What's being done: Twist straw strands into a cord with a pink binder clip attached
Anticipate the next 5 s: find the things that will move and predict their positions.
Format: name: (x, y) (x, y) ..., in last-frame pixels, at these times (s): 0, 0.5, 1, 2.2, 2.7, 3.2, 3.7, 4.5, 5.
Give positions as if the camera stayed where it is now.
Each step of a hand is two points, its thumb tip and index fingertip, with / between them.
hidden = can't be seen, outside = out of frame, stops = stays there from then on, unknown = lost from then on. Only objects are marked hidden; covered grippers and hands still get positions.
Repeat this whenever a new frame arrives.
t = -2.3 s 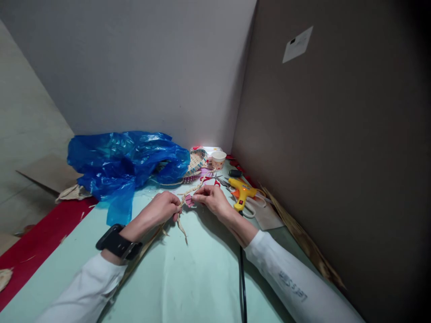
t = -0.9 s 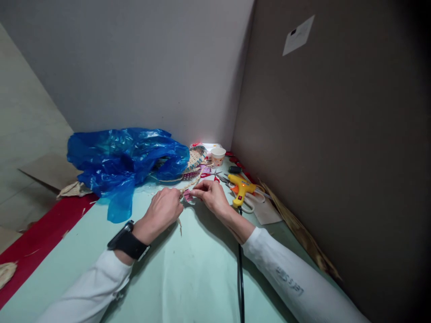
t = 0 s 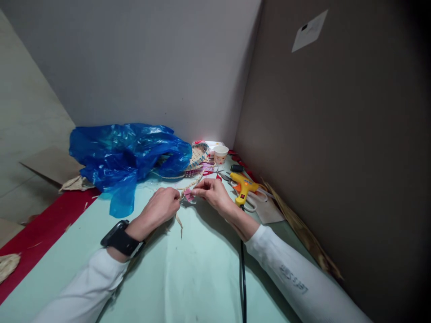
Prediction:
braided straw cord: (182, 195) (184, 199) (185, 207) (181, 217) (182, 215) (181, 215) stops
pink binder clip: (189, 195) (188, 194) (187, 198) (183, 207) stops
wide dried straw leaf: (303, 231) (303, 231) (303, 231) (303, 231) (303, 231) (268, 192) (255, 231) (196, 212) (193, 215)
left hand: (185, 202)/(179, 203) (187, 203)/(181, 213) (191, 210)/(187, 221) (189, 219)/(185, 233) (187, 220)/(186, 232) unknown
right hand: (190, 190)/(194, 193) (190, 190)/(191, 190) (192, 194)/(186, 197) (190, 201)/(188, 198) (287, 173)/(279, 173) (281, 206)/(272, 206) (249, 202)/(252, 204) (200, 192)/(206, 192) (188, 214)/(196, 207)

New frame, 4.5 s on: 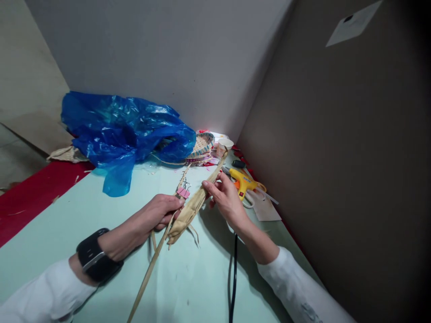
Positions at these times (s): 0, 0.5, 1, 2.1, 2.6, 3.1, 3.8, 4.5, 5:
wide dried straw leaf: (197, 201) (192, 203) (188, 206) (197, 242) (197, 245) (193, 247) (193, 247) (244, 193) (269, 167)
long straw strip: hidden hidden hidden hidden hidden hidden hidden (214, 256) (185, 255)
left hand: (188, 201)/(176, 214) (189, 209)/(182, 213) (189, 207)/(183, 212) (188, 204)/(177, 211) (190, 207)/(181, 211) (191, 209)/(186, 213) (187, 213)/(189, 215) (185, 214)/(177, 213) (189, 212)/(175, 212)
right hand: (204, 181)/(209, 182) (189, 202)/(196, 196) (198, 194)/(202, 188) (188, 213)/(194, 209) (189, 213)/(195, 216) (187, 213)/(191, 215) (188, 215)/(189, 215) unknown

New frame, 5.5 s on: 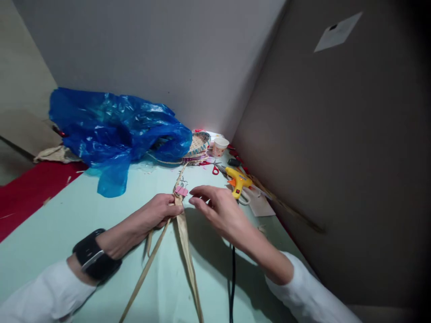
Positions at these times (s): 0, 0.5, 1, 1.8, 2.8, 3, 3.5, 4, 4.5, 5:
long straw strip: (188, 256) (193, 255) (191, 258) (177, 257) (224, 248) (219, 254) (177, 258) (130, 262) (206, 258) (212, 256)
left hand: (186, 212)/(179, 212) (185, 213)/(185, 212) (186, 214)/(189, 211) (188, 210)/(181, 213) (185, 205)/(186, 207) (186, 205)/(186, 204) (184, 212)/(183, 211) (183, 210)/(178, 209) (184, 211)/(182, 212) (183, 208)/(182, 212)
right hand: (198, 197)/(194, 197) (182, 203)/(183, 202) (182, 200)/(180, 206) (191, 188)/(189, 195) (191, 200)/(192, 206) (185, 206)/(184, 215) (189, 208)/(185, 213) (188, 209)/(184, 207) (187, 209)/(183, 218) (189, 210)/(187, 215)

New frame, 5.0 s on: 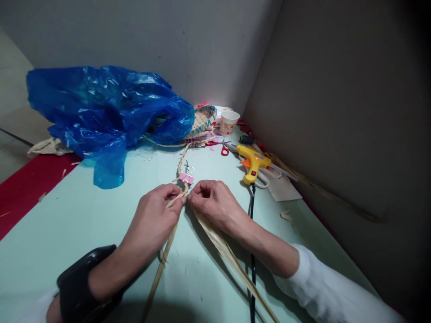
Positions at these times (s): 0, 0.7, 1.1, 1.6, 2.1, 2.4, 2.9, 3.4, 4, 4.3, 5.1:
long straw strip: (226, 251) (220, 264) (221, 258) (226, 263) (230, 263) (225, 252) (224, 244) (231, 245) hidden hidden (174, 249)
right hand: (195, 199)/(193, 205) (193, 201)/(191, 207) (194, 201)/(194, 209) (194, 200)/(195, 208) (194, 200)/(192, 209) (194, 198)/(192, 206) (196, 196)/(193, 205) (196, 198)/(194, 204) (193, 211)/(189, 210) (192, 210)/(189, 217) (190, 207)/(192, 211)

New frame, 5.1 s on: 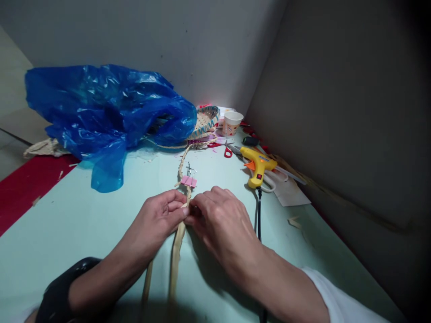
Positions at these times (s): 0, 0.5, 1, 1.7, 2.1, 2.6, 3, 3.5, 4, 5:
long straw strip: (175, 260) (166, 268) (162, 284) (181, 289) (186, 313) (156, 283) (148, 272) hidden hidden (122, 292)
left hand: (196, 209)/(189, 208) (196, 206)/(189, 206) (191, 207)/(189, 213) (190, 212)/(191, 228) (198, 224)/(199, 229) (200, 200)/(196, 208) (199, 207)/(197, 215) (194, 213)/(191, 221) (194, 208)/(183, 220) (193, 216)/(183, 223)
right hand: (192, 213)/(194, 217) (186, 211)/(186, 222) (190, 205)/(190, 225) (193, 205)/(192, 222) (189, 208)/(194, 222) (189, 208)/(195, 223) (195, 210)/(194, 205) (200, 211)/(199, 211) (207, 209)/(209, 223) (192, 209)/(192, 225)

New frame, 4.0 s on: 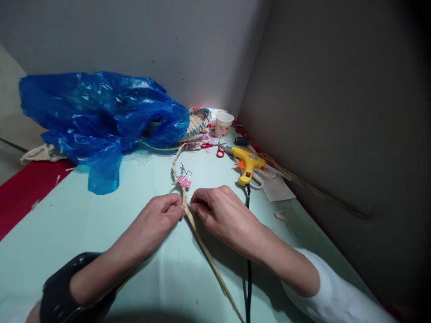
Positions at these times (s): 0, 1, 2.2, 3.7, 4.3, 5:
left hand: (186, 206)/(175, 218) (184, 213)/(175, 220) (209, 263)/(200, 274) (184, 211)/(173, 226) (188, 214)/(176, 227) (175, 217)/(174, 237)
right hand: (197, 207)/(200, 219) (183, 207)/(184, 222) (179, 209)/(175, 222) (190, 239)/(179, 235) (186, 210)/(179, 213) (184, 214)/(201, 228)

